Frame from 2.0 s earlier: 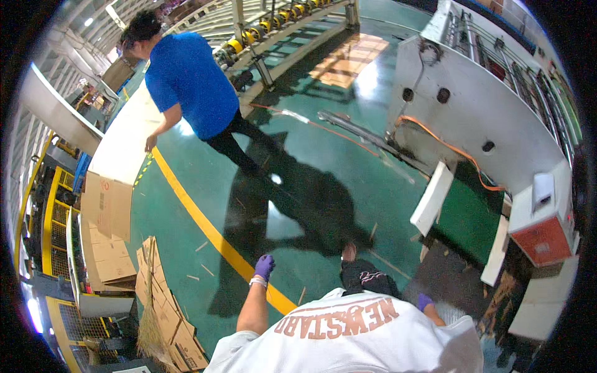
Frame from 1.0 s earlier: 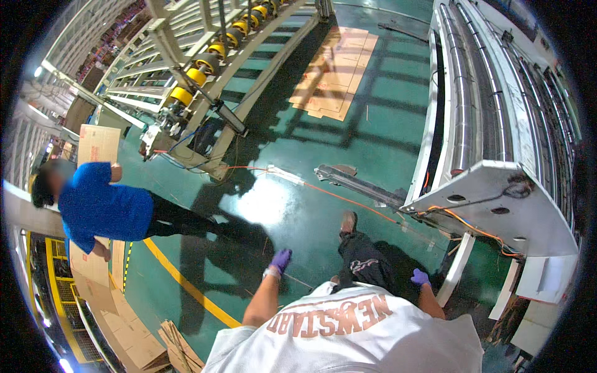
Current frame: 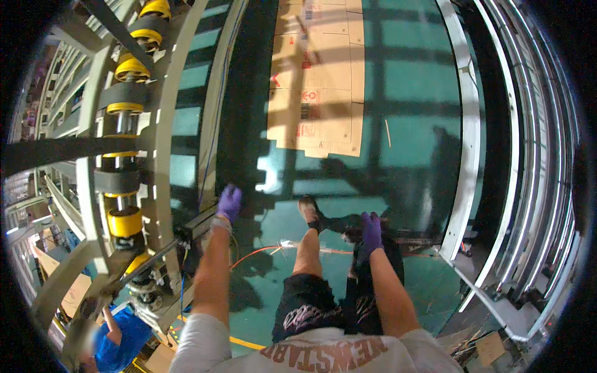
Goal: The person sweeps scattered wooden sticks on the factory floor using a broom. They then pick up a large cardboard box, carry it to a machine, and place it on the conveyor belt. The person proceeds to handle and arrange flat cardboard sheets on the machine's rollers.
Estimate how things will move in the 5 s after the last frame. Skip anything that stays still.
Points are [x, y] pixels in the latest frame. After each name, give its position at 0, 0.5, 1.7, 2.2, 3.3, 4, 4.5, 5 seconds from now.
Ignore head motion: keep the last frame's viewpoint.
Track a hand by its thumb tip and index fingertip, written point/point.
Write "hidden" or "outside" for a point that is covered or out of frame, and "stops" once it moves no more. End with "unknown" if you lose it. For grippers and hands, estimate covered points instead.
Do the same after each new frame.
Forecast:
flattened cardboard boxes with red print: [317, 61] [317, 61] [329, 99] [309, 88] [299, 114] [294, 162] [327, 178] [325, 225]
left hand: [242, 194]/[238, 189] [275, 154]/[266, 145] [290, 166]/[278, 158] [294, 151]/[289, 147] [263, 261]/[262, 240] [309, 267]/[289, 249] [305, 257]/[300, 237] [307, 303]/[298, 282]
right hand: [365, 215]/[369, 211] [352, 145]/[362, 142] [358, 150]/[361, 150] [299, 182]/[303, 178] [333, 156]/[313, 135] [303, 241]/[301, 237] [332, 128]/[333, 120] [337, 152]/[333, 140]

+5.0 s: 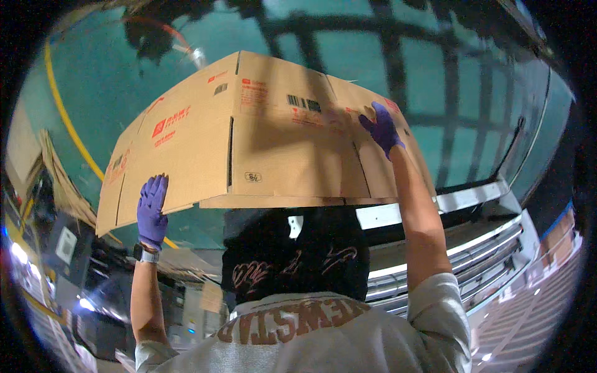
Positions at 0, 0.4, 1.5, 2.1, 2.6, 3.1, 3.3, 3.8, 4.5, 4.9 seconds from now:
flattened cardboard boxes with red print: [261, 135] [208, 134] [95, 260] [110, 266] [144, 293] [176, 308] [184, 309] [196, 311] [216, 321] [224, 327]
left hand: [159, 205]/[169, 173] [164, 204]/[164, 173] [72, 265]/[68, 259] [93, 266]/[94, 267] [145, 317]/[144, 321] [233, 276]/[239, 271] [228, 285]/[233, 281] [226, 297]/[228, 294] [241, 292]/[242, 289] [243, 300]/[244, 298]
right hand: [364, 112]/[377, 100] [329, 121]/[336, 110] [45, 250]/[40, 226] [95, 254]/[91, 247] [129, 290]/[127, 287] [166, 312]/[165, 310] [173, 312]/[172, 310] [189, 311]/[189, 310] [209, 322]/[208, 322] [219, 328]/[219, 328]

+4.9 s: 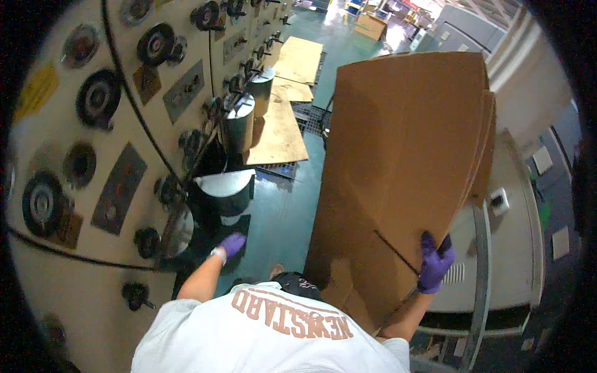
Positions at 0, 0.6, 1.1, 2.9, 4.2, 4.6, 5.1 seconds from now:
flattened cardboard boxes with red print: [392, 196] [371, 45] [347, 22] outside outside stops
left hand: [235, 243]/[236, 241] [247, 173]/[246, 177] [290, 86]/[291, 89] [293, 4]/[296, 7] outside outside outside
right hand: [423, 230]/[430, 219] [405, 43]/[412, 43] [366, 25]/[369, 24] outside outside outside outside

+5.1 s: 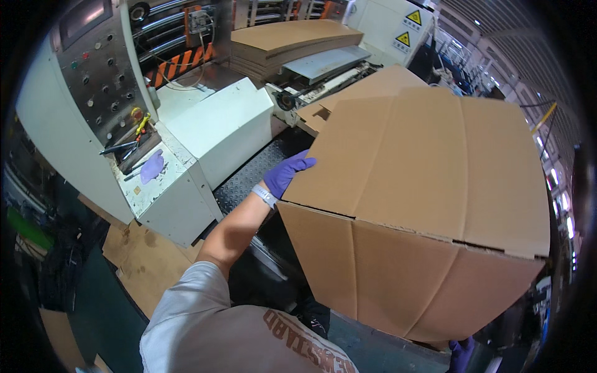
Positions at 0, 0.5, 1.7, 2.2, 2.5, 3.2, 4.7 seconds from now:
flattened cardboard boxes with red print: [420, 214] [433, 244] [359, 171] [341, 120] [359, 128] [374, 122] [300, 12]
left hand: [316, 160]/[329, 151] [331, 205]/[342, 187] [218, 198]/[222, 192] [252, 238]/[260, 233] [305, 212]/[304, 213] [293, 165]/[306, 171] [263, 13]/[262, 14]
right hand: [453, 341]/[459, 332] outside/[432, 363] [493, 217]/[490, 206] [366, 69]/[364, 59] [388, 166]/[387, 163] [385, 179]/[371, 178] [329, 52]/[325, 55]

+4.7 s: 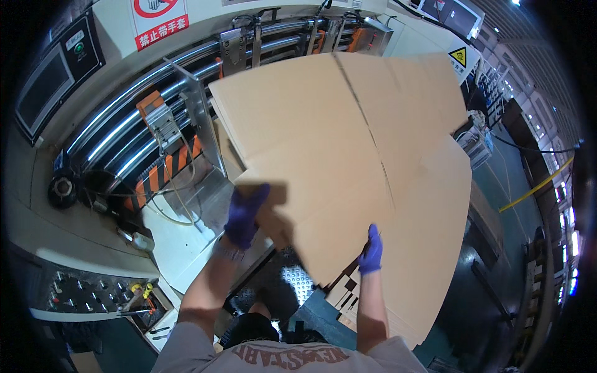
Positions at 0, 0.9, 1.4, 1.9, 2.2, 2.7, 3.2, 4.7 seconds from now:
flattened cardboard boxes with red print: [340, 145] [335, 106] [321, 108] [305, 113] [307, 113] [311, 117] [301, 119] [354, 148]
left hand: [270, 190]/[269, 183] [256, 131]/[252, 124] [244, 159]/[252, 163] [246, 185]/[248, 187] [242, 172]/[256, 178] [252, 174]/[263, 177] [285, 193]/[285, 198] [271, 155]/[280, 162]
right hand: [373, 228]/[366, 219] [322, 179]/[317, 181] [291, 176]/[290, 179] [302, 187]/[293, 197] [302, 188]/[284, 191] [310, 200]/[294, 199] [329, 195]/[312, 194] [394, 219]/[378, 217]

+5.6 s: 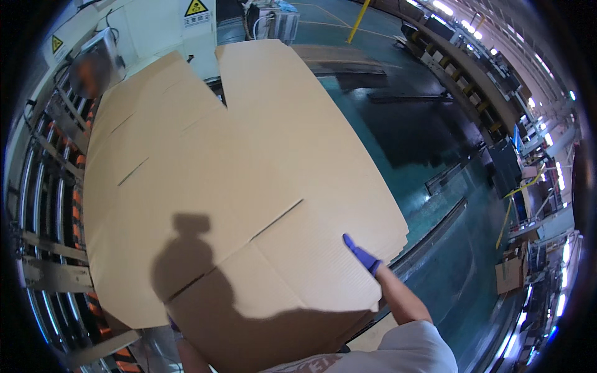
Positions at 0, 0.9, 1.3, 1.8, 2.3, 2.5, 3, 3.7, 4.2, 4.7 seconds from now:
flattened cardboard boxes with red print: [229, 219] [283, 166] [265, 177] [189, 211] [117, 231] [116, 234] [113, 236] [129, 248] [129, 253] [123, 253]
stack of plain cardboard sheets: [233, 233] [231, 176] stops
left hand: [159, 293]/[174, 282] [268, 253]/[249, 247] [273, 261]/[245, 249] [144, 269]/[115, 244] [181, 339]/[171, 333] outside outside [182, 321]/[182, 321] [180, 333]/[177, 331] [163, 317]/[170, 306]
right hand: [345, 239]/[335, 252] [374, 220]/[388, 215] [384, 216]/[390, 225] [326, 201]/[324, 210] [183, 249]/[182, 246] [188, 265]/[181, 257] [206, 274]/[205, 271] [174, 291]/[177, 293] [175, 291]/[182, 292] [170, 296]/[174, 297]

